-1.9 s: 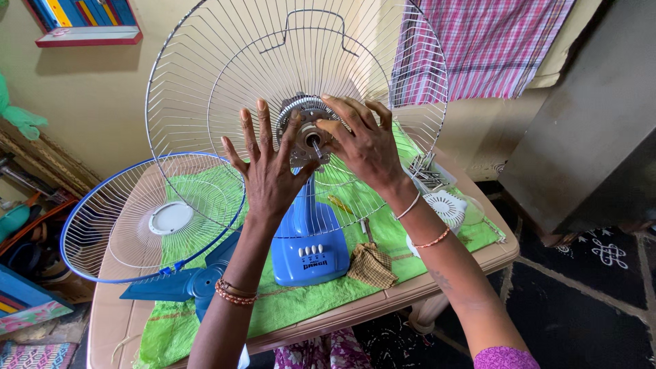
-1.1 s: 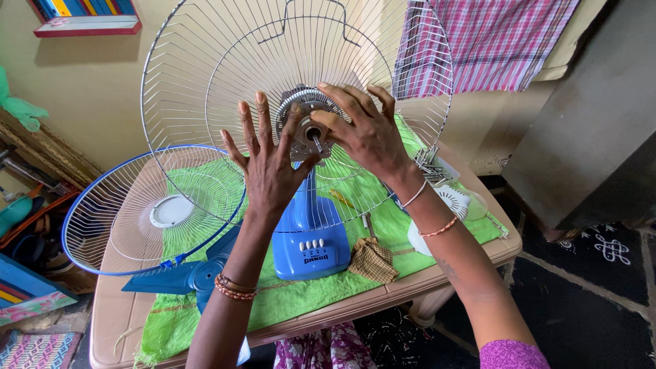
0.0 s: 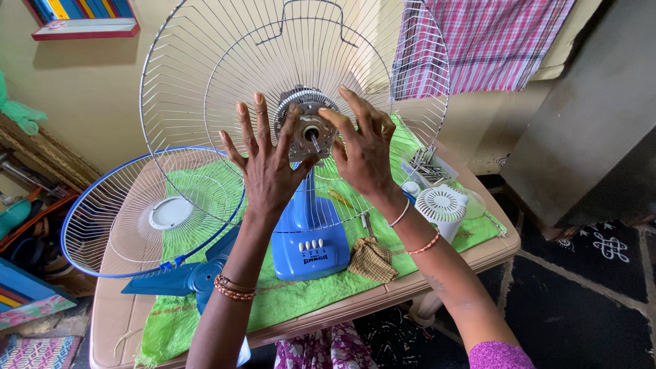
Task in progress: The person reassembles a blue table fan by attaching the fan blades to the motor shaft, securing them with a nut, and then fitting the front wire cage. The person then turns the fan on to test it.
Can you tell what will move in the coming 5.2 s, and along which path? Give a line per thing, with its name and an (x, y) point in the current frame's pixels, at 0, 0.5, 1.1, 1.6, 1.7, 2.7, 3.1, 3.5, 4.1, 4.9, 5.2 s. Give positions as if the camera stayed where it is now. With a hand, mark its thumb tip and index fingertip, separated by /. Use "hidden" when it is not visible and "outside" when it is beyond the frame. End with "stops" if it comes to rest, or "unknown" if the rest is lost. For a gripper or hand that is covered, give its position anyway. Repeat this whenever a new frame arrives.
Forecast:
blue three-blade fan propeller: (204, 279) (204, 279) (204, 279) (204, 279) (204, 279) (204, 279) (204, 279) (206, 285) (213, 340) (344, 277) (357, 277)
left hand: (319, 163)/(295, 108) (319, 160)/(293, 108) (317, 160)/(291, 108) (317, 161)/(289, 107) (316, 161)/(290, 107) (288, 294)/(266, 259) (256, 334)/(221, 313) (242, 296)/(190, 285) (247, 362)/(191, 345) (335, 309)/(322, 288) (341, 307)/(343, 295)
right hand: (336, 139)/(329, 118) (338, 146)/(329, 121) (335, 155)/(323, 140) (316, 135)/(304, 112) (314, 136)/(310, 113) (307, 161)/(320, 124) (326, 250)/(322, 241) (317, 288)/(309, 286) (316, 293)/(310, 293) (361, 287)/(366, 266) (354, 298)/(380, 253)

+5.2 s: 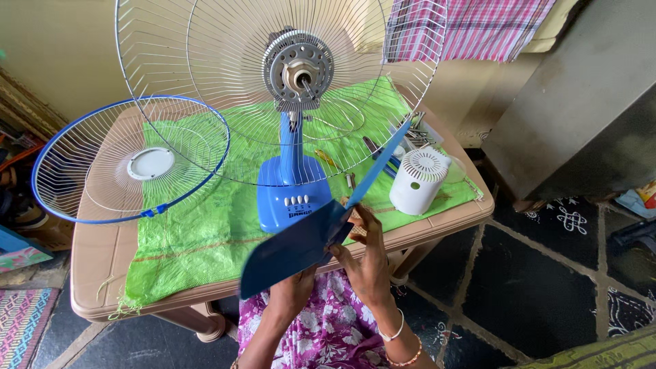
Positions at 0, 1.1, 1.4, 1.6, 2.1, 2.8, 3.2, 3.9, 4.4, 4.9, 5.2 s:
blue table fan with white rear cage: (295, 99) (295, 99) (282, 89) (288, 89) (289, 89) (290, 90) (278, 16) (367, 106) (364, 154) (364, 176) (371, 190)
blue three-blade fan propeller: (334, 225) (351, 111) (339, 93) (340, 87) (336, 89) (328, 63) (353, 68) (423, 154) (385, 202) (376, 211) (370, 222)
left hand: (318, 258)/(320, 247) (213, 156)/(247, 127) (265, 204)/(249, 140) (281, 194)/(250, 140) (283, 195)/(259, 145) (281, 192)/(267, 147) (240, 136)/(147, 74) (260, 167)/(245, 81) (238, 207)/(233, 171) (247, 239)/(247, 218) (256, 268)/(234, 239)
right hand: (331, 248)/(359, 207) (345, 136)/(356, 112) (336, 117)/(350, 92) (337, 111)/(352, 90) (331, 120)/(372, 75) (313, 107)/(367, 49) (331, 101)/(394, 42) (383, 182)/(434, 142) (355, 202)/(388, 189) (351, 214)/(356, 198) (343, 224)/(374, 205)

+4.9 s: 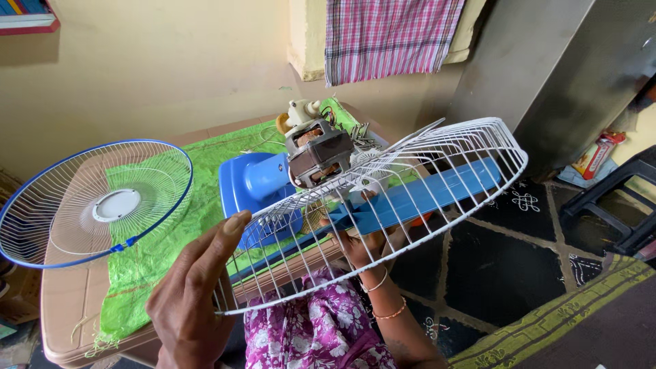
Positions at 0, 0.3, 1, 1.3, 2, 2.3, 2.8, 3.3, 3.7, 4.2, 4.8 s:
blue table fan with white rear cage: (318, 174) (326, 182) (315, 193) (309, 194) (303, 191) (296, 192) (294, 186) (287, 184) (284, 184) (255, 128) (233, 136)
blue three-blade fan propeller: (346, 217) (338, 224) (324, 242) (323, 248) (322, 245) (317, 246) (316, 241) (314, 231) (310, 230) (283, 152) (250, 105)
left hand: (232, 251)/(229, 224) (243, 272)/(220, 241) (203, 347)/(179, 298) (188, 344)/(179, 305) (199, 354)/(177, 299) (179, 357)/(172, 305) (190, 357)/(174, 305) (167, 317)/(159, 269) (184, 312)/(168, 267) (136, 143)/(121, 113) (110, 81)/(99, 56)
right hand: (327, 226)/(329, 211) (319, 234)/(343, 212) (310, 254)/(326, 232) (310, 262)/(323, 239) (315, 259)/(318, 239) (339, 236)/(317, 234) (304, 254)/(300, 239) (300, 238)/(299, 227) (293, 241)/(308, 221) (274, 167)/(302, 130) (236, 129)/(263, 82)

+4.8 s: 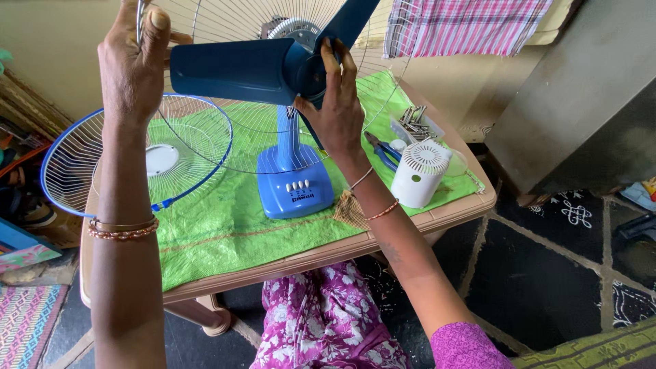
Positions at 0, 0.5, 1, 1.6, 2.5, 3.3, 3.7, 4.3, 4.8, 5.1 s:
blue table fan with white rear cage: (290, 111) (290, 30) stops
blue three-blade fan propeller: (308, 72) (306, 70) (305, 61) (301, 60) (301, 66) (313, 69) (316, 67) (317, 73) stops
white plastic blade nut: (398, 147) (398, 147) (398, 147) (398, 147) (398, 147) (390, 125) (386, 113) (327, 75) (320, 76) (321, 75)
left hand: (159, 26)/outside (291, 134)/(271, 112) (316, 79)/(310, 69) (312, 83)/(305, 69) (313, 86)/(306, 72) (321, 87)/(314, 94) (326, 87)/(323, 88) (326, 95)/(320, 82) (325, 103)/(321, 89) (324, 105)/(322, 92)
right hand: (287, 97)/(328, 46) (294, 107)/(327, 45) (313, 93)/(324, 38) (351, 171)/(352, 164) (361, 159)/(371, 137) (390, 143)/(392, 141) (391, 115)/(390, 107) (331, 91)/(328, 67) (324, 94)/(321, 72) (322, 91)/(329, 65)

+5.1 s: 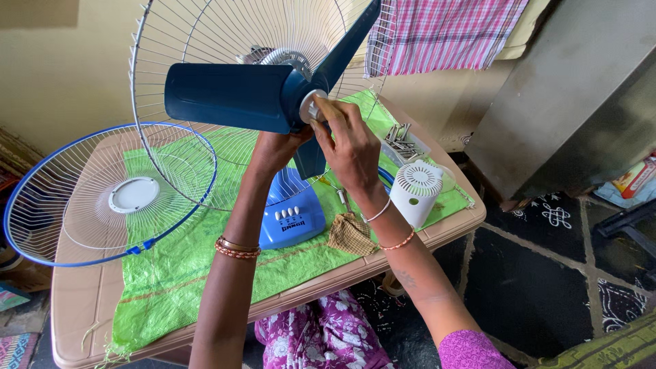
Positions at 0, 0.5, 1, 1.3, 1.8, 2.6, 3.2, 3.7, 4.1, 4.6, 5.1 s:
right hand: (314, 122)/(321, 97) (300, 107)/(327, 106) (308, 115)/(322, 96) (314, 122)/(313, 103) (306, 121)/(318, 96) (307, 129)/(328, 103) (309, 120)/(320, 101) (310, 123)/(322, 104) (309, 121)/(330, 122) (309, 116)/(329, 97) (308, 120)/(324, 101)

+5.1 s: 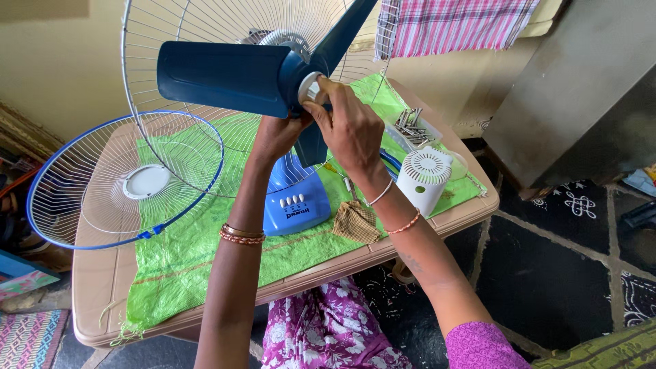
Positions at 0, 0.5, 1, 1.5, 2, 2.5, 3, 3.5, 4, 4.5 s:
right hand: (307, 103)/(325, 84) (303, 98)/(330, 90) (313, 90)/(331, 86) (310, 112)/(326, 80) (309, 104)/(319, 86) (311, 92)/(335, 98) (309, 93)/(335, 100) (326, 101)/(317, 86) (319, 104)/(316, 89) (316, 103)/(316, 88)

